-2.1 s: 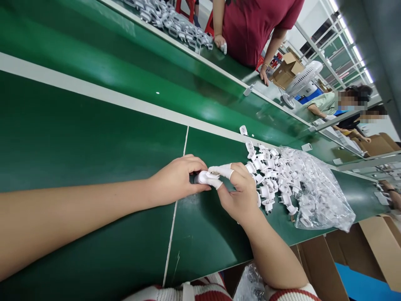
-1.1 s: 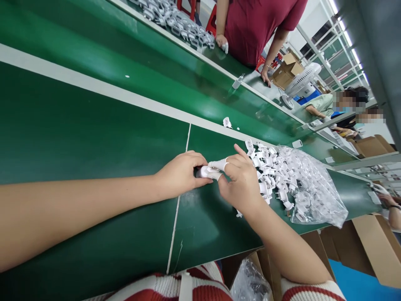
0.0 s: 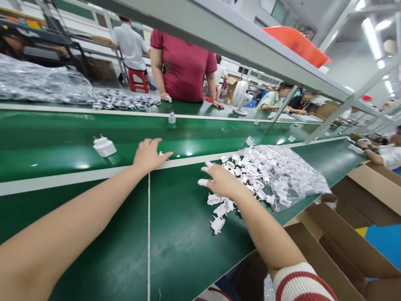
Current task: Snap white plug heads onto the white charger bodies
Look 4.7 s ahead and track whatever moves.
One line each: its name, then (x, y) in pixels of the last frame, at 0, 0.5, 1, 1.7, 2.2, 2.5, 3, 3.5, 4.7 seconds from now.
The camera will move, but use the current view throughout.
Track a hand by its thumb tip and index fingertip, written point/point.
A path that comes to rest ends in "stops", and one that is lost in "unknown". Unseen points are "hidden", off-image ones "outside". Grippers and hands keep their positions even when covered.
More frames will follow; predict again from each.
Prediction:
white charger body: (250, 140) (250, 140) (250, 140) (250, 140) (250, 140) (250, 140) (219, 149) (180, 199) (143, 201)
white plug head: hidden (207, 179) (208, 178) hidden hidden hidden (212, 202) (202, 177) (134, 199)
left hand: (170, 151)/(161, 144) (194, 171)/(193, 168) (193, 177)/(196, 172) (250, 144)/(247, 141) (267, 163)/(262, 159) (247, 147)/(240, 139) (211, 152)/(205, 153) (179, 208)/(179, 199) (176, 205)/(177, 203)
right hand: (202, 181)/(203, 170) (198, 184)/(194, 179) (196, 182)/(195, 180) (169, 215)/(167, 208) (167, 209)/(172, 200) (168, 217)/(169, 206) (181, 206)/(176, 205) (190, 178)/(190, 178) (176, 196)/(170, 192)

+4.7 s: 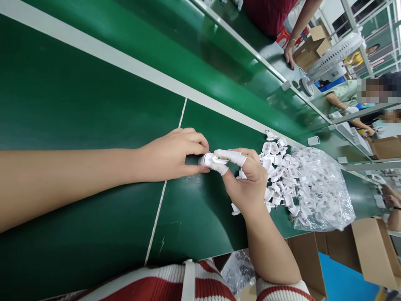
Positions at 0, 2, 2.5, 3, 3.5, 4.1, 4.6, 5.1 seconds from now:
white charger body: (205, 161) outside hidden hidden hidden hidden hidden hidden
white plug head: (211, 159) outside hidden hidden hidden hidden hidden hidden
left hand: (211, 169)/(208, 164) outside (208, 160)/(214, 148) (212, 191)/(214, 187) (209, 194)/(202, 191) (210, 195)/(201, 190) (213, 184)/(214, 169) (249, 127)/(237, 116)

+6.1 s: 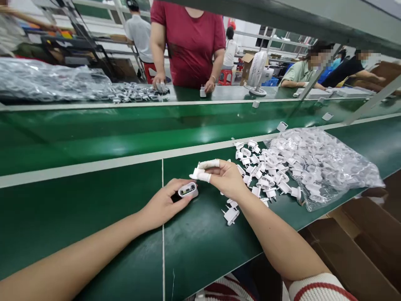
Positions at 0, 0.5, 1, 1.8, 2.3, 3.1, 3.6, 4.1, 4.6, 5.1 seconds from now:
white charger body: (188, 191) (169, 187) (168, 188) (162, 191) (162, 193) (174, 191) (178, 189) (183, 186) (131, 120) (122, 129)
white plug head: (197, 174) (181, 170) (179, 179) (169, 187) (170, 189) (178, 187) (184, 183) (188, 178) (132, 115) (118, 122)
left hand: (192, 193)/(195, 182) (191, 198)/(195, 188) (191, 196)/(195, 189) (190, 195)/(191, 193) (189, 194)/(191, 192) (198, 197)/(195, 186) (201, 191)/(200, 178) (197, 187)/(195, 177) (141, 120)/(136, 118) (188, 130)/(179, 118)
right hand: (196, 176)/(200, 166) (196, 171)/(200, 166) (196, 180)/(193, 164) (188, 187)/(177, 180) (193, 186)/(178, 184) (199, 183)/(196, 180) unknown

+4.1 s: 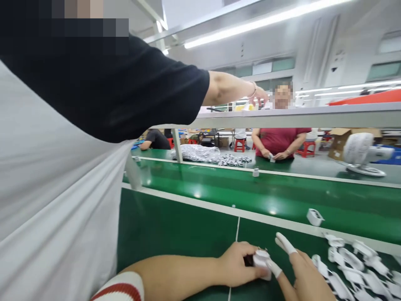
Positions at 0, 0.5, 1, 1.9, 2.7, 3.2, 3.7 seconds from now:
white charger body: (259, 263) (226, 186) (156, 175) stops
white plug head: (263, 257) (227, 182) (154, 172) stops
white charger body: (315, 217) (315, 217) (315, 217) (260, 256) (250, 261) (247, 261) (246, 262)
white plug head: hidden hidden (307, 267) (277, 257) (269, 275) (265, 275) (264, 273)
left hand: (270, 275)/(267, 260) (231, 185)/(228, 183) (263, 202)/(257, 189) (261, 266)/(261, 251) (263, 280)/(264, 273) stops

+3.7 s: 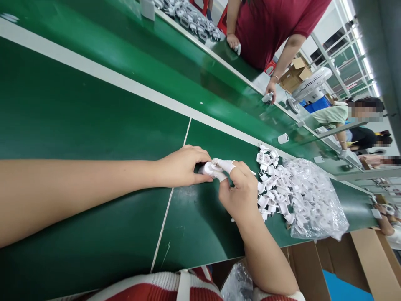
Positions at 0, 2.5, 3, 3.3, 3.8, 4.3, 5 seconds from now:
white charger body: (205, 170) outside outside outside outside outside hidden
white plug head: (210, 168) outside outside outside outside outside hidden
white charger body: (283, 139) (283, 139) (283, 139) (283, 139) (232, 114) (202, 140) (206, 162)
white plug head: hidden hidden (241, 166) (239, 167) (234, 166) (235, 168) (228, 167)
left hand: (215, 180)/(212, 172) (150, 47)/(139, 11) (160, 74)/(154, 43) (202, 89)/(200, 73) (243, 121)/(238, 116) (215, 151)/(212, 142) (209, 167)/(210, 159)

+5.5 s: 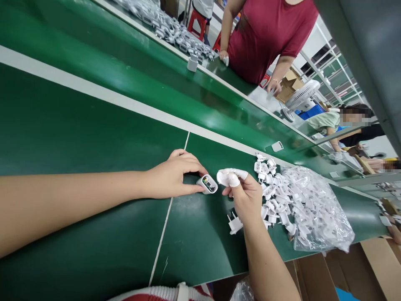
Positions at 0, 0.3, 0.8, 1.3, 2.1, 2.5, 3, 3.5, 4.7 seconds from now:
white charger body: (209, 184) (201, 184) (197, 183) (194, 183) (192, 182) (198, 189) (217, 203) (211, 185) (124, 55)
white plug head: hidden hidden hidden hidden hidden hidden (233, 224) (222, 188) (89, 28)
white charger body: (277, 146) (277, 146) (277, 146) (277, 146) (277, 146) (277, 146) (277, 146) (277, 146) (207, 116)
left hand: (207, 190)/(207, 180) (207, 190)/(205, 180) (207, 190)/(205, 181) (206, 190)/(203, 182) (205, 190)/(203, 181) (207, 190)/(208, 178) (211, 191)/(210, 178) (207, 173)/(203, 160) (222, 124)/(222, 113)
right hand: (228, 174)/(222, 171) (215, 177)/(213, 172) (214, 181)/(212, 173) (216, 181)/(209, 174) (220, 182)/(211, 177) (220, 183)/(211, 176) (219, 181)/(213, 175) (228, 182)/(228, 171) (240, 175)/(242, 173)

